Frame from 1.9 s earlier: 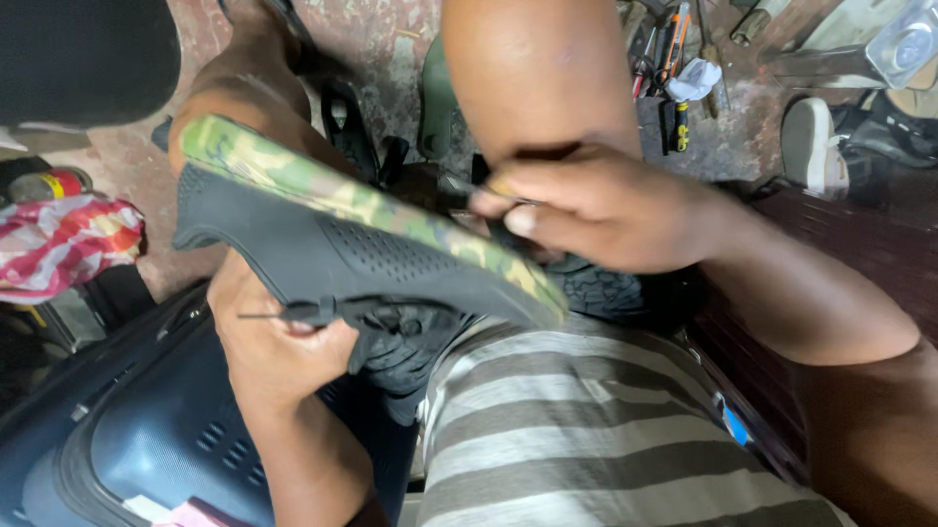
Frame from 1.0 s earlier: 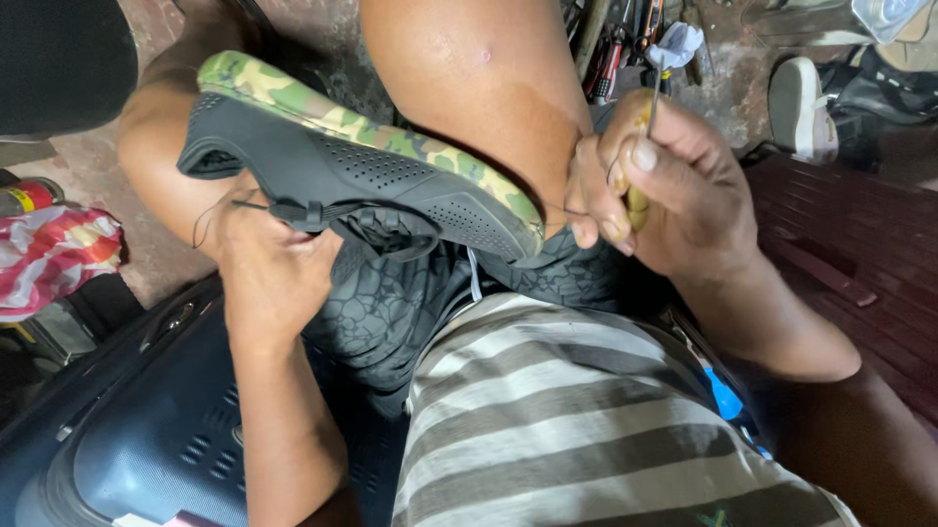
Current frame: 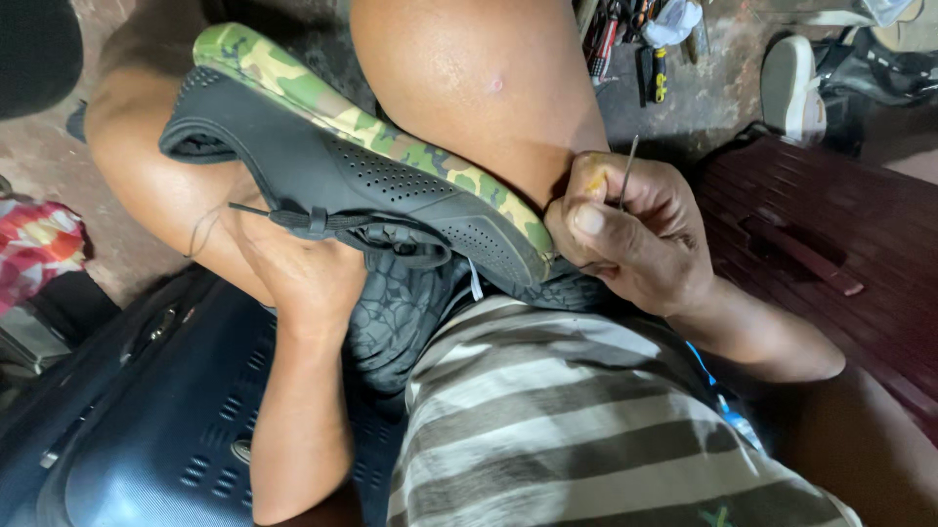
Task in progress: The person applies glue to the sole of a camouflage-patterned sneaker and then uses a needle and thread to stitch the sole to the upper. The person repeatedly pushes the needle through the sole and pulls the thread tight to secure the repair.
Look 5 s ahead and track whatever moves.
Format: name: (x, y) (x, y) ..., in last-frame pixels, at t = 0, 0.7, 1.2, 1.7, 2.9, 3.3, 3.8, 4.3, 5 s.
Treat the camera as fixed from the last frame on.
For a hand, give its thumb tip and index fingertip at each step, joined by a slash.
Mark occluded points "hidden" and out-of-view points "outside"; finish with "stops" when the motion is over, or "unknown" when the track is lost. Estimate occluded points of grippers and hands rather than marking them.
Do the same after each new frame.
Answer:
black sneaker with camouflage sole: (352, 168) (356, 178) (366, 160) (385, 202) (350, 199) (348, 197) (348, 200) (357, 180) (377, 181)
wooden-handled stitching awl: (623, 190) (523, 150) (602, 138) (613, 187) (627, 232) (610, 234) (604, 241) hidden hidden
black thread: (202, 231) (212, 235) (191, 203) (215, 232) (209, 268) (210, 269) (218, 274) (232, 258) (239, 258)
left hand: (350, 173)/(339, 174) (342, 175)/(329, 164) (339, 221)/(301, 153) (388, 300)/(408, 211) (386, 287)/(384, 202) (388, 288)/(384, 200) (418, 283)/(423, 216) (475, 237)/(478, 207) (495, 232)/(483, 192)
right hand: (585, 211)/(603, 243) (471, 177)/(500, 197) (552, 158)/(554, 184) (548, 184)/(554, 204) (587, 255)/(558, 225) (595, 251)/(551, 220) (612, 254)/(572, 222) (616, 245)/(592, 215) (600, 225)/(610, 188)

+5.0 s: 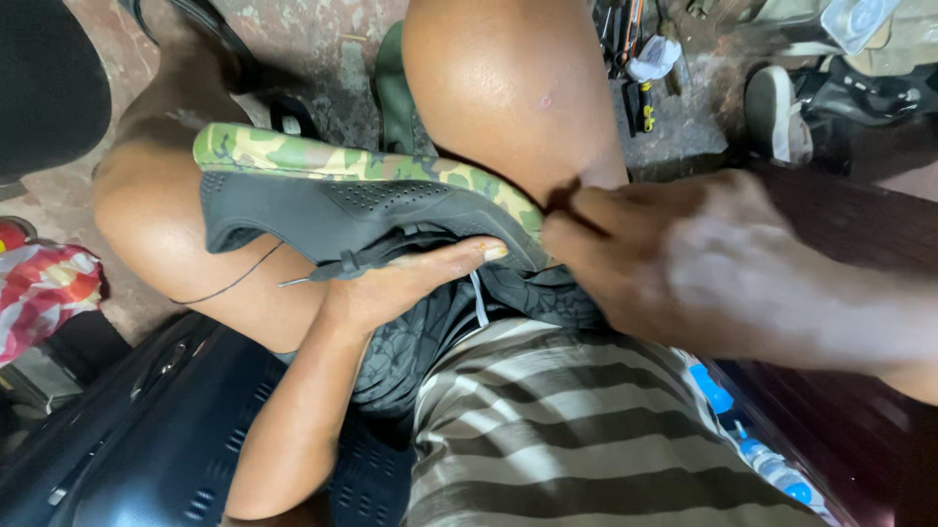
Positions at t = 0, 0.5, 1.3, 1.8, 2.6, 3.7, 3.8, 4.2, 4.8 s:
black sneaker with camouflage sole: (366, 202) (381, 192) (424, 179) (443, 162) (423, 202) (404, 230) (405, 235) (391, 214) (374, 212)
wooden-handled stitching awl: hidden (665, 169) (665, 169) (665, 169) (665, 169) (579, 119) (571, 124) (576, 119) (560, 164)
black thread: (234, 281) (232, 287) (233, 282) (309, 254) (227, 288) (220, 281) (224, 286) (213, 295) (234, 289)
left hand: (484, 248)/(471, 209) (455, 218)/(458, 194) (77, 303)/(61, 302) (309, 271)/(296, 260) (362, 266)/(347, 268) (373, 269)/(375, 274) (369, 270)/(375, 274) (357, 260)/(369, 252) (349, 284)/(356, 259)
right hand: (584, 239)/(593, 203) (455, 383)/(414, 263) (513, 265)/(480, 251) (520, 249)/(506, 235) (486, 302)/(460, 293) (614, 178)/(564, 178) (600, 176)/(568, 175) (571, 186)/(548, 161) (567, 195)/(624, 152)

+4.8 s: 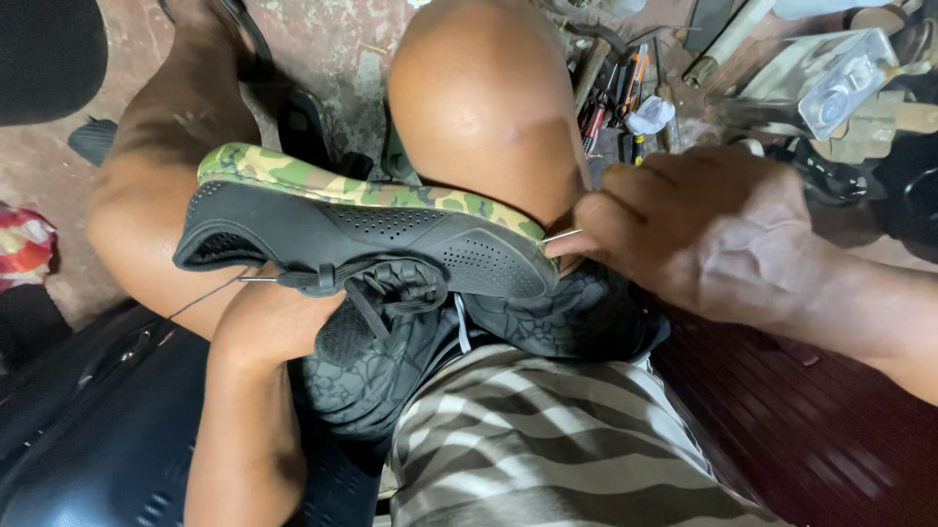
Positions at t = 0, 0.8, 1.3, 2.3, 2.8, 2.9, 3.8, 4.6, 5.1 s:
black sneaker with camouflage sole: (366, 234) (402, 280) (362, 297) (350, 290) (356, 288) (356, 288) (368, 294) (354, 300) (355, 290)
wooden-handled stitching awl: (575, 231) (667, 244) (603, 333) (585, 328) (584, 332) (584, 332) (595, 354) (749, 169) (702, 220)
black thread: (205, 296) (587, 287) (253, 277) (235, 292) (240, 292) (239, 292) (241, 293) stops
left hand: (330, 303)/(341, 279) (289, 284)/(284, 262) (513, 429)/(485, 407) (521, 405)/(500, 390) (515, 395)/(502, 382) (515, 395)/(503, 381) (479, 414)/(470, 373) (593, 420)/(538, 317) (590, 412)/(529, 300)
right hand: (570, 255)/(627, 222) (612, 284)/(705, 246) (553, 373)/(635, 328) (540, 374)/(618, 331) (540, 378)/(619, 331) (540, 378)/(619, 331) (567, 389)/(570, 377) (725, 185)/(714, 174) (630, 377)/(604, 340)

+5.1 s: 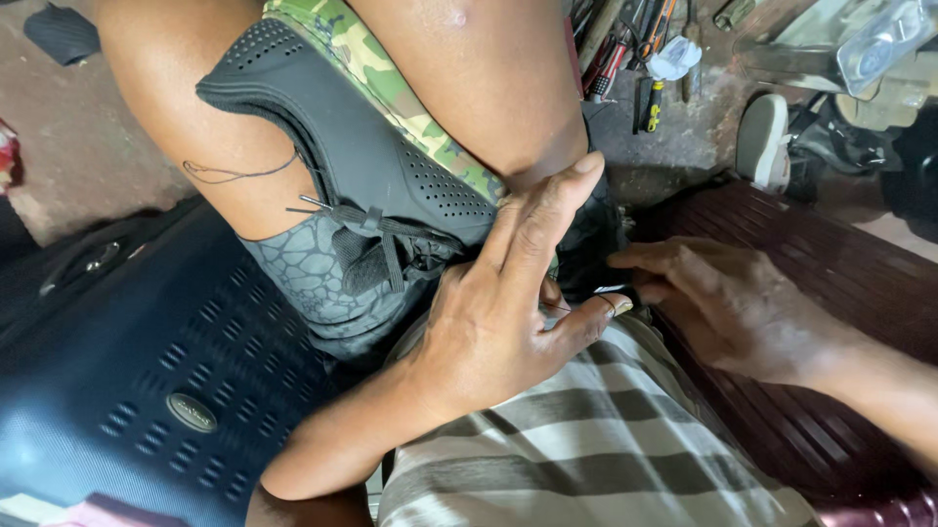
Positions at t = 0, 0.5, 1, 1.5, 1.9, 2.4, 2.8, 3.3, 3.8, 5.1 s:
black sneaker with camouflage sole: (374, 146) (374, 146) (427, 163) (487, 151) (466, 166) (437, 166) (449, 173) (445, 172) (428, 180) (421, 182)
wooden-handled stitching awl: (734, 140) (681, 190) (630, 237) (700, 179) (670, 206) (649, 209) (653, 202) (662, 192) (627, 208) (621, 269)
black thread: (239, 173) (249, 163) (273, 189) (328, 233) (295, 244) (260, 191) (221, 186) (208, 179) (189, 208) (209, 189)
left hand: (614, 310)/(571, 162) (567, 295)/(595, 205) (217, 230)/(158, 177) (337, 247)/(271, 206) (235, 241)/(271, 236) (254, 209)/(185, 250) outside (359, 212)/(350, 189) (375, 210)/(364, 205) (380, 205)/(388, 176)
right hand: (644, 301)/(622, 259) (585, 327)/(605, 232) (571, 281)/(585, 190) (635, 246)/(634, 148) (610, 250)/(615, 151) (583, 255)/(583, 163) (602, 242)/(600, 157) (605, 243)/(595, 148) (569, 261)/(562, 169) (598, 296)/(610, 289)

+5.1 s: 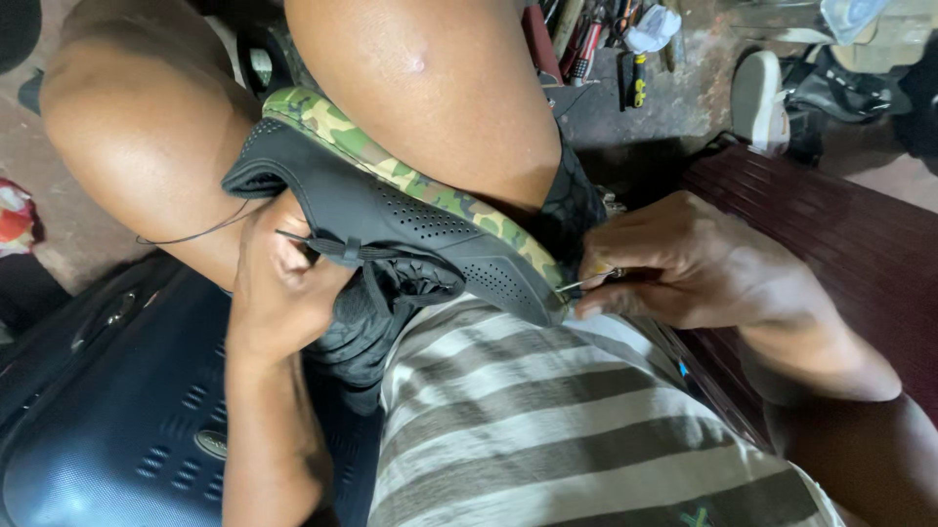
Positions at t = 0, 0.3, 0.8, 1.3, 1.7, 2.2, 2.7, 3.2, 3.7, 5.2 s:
black sneaker with camouflage sole: (396, 212) (398, 213) (369, 210) (391, 210) (407, 202) (401, 227) (380, 231) (370, 239) (368, 229) (366, 221)
wooden-handled stitching awl: (604, 275) (648, 234) (504, 261) (529, 203) (559, 216) (555, 188) (583, 279) (585, 283) (586, 288) hidden
black thread: (198, 234) (205, 225) (240, 236) (231, 231) (218, 204) (197, 243) (201, 249) (198, 261) stops
left hand: (358, 240)/(362, 212) (364, 259)/(367, 217) (376, 240)/(374, 221) (360, 232)/(352, 219) (382, 265)/(350, 218) (419, 334)/(419, 318) (453, 305)/(457, 279) (436, 297)/(437, 265) (439, 292)/(436, 260) (463, 307)/(456, 283)
right hand: (582, 306)/(595, 294) (612, 278)/(634, 293) (481, 268)/(511, 268) (497, 212)/(525, 225) (521, 229)/(543, 239) (549, 214)/(554, 229) (613, 271)/(576, 264) (708, 224)/(676, 204) (611, 291)/(561, 276) (603, 265)/(581, 240)

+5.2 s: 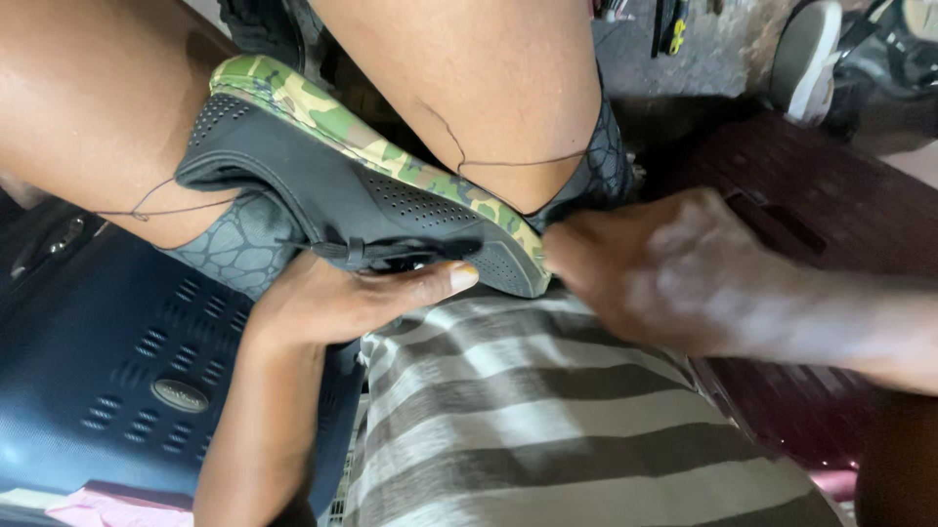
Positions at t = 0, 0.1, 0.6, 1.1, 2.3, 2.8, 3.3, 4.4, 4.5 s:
black sneaker with camouflage sole: (359, 179) (359, 189) (423, 190) (439, 172) (387, 199) (382, 198) (389, 205) (382, 194) (362, 197)
wooden-handled stitching awl: hidden (561, 254) (600, 246) (617, 242) (564, 268) (559, 262) (575, 253) (676, 207) (680, 210)
black thread: (158, 205) (158, 205) (158, 205) (181, 197) (189, 206) (172, 223) (185, 214) (179, 221) (177, 227)
left hand: (462, 282)/(455, 255) (438, 297)/(424, 274) (216, 291)/(175, 259) (255, 281)/(256, 280) (405, 269)/(409, 255) (396, 259)/(408, 247) (393, 268)/(410, 240) (519, 310)/(495, 254) (576, 305)/(563, 255)
right hand: (614, 245)/(593, 217) (606, 263)/(591, 236) (614, 265)/(608, 236) (649, 265)/(641, 244) (591, 267)/(576, 242) (581, 265)/(573, 248) (584, 258)/(624, 243) (636, 272)/(718, 203) (633, 272)/(710, 199)

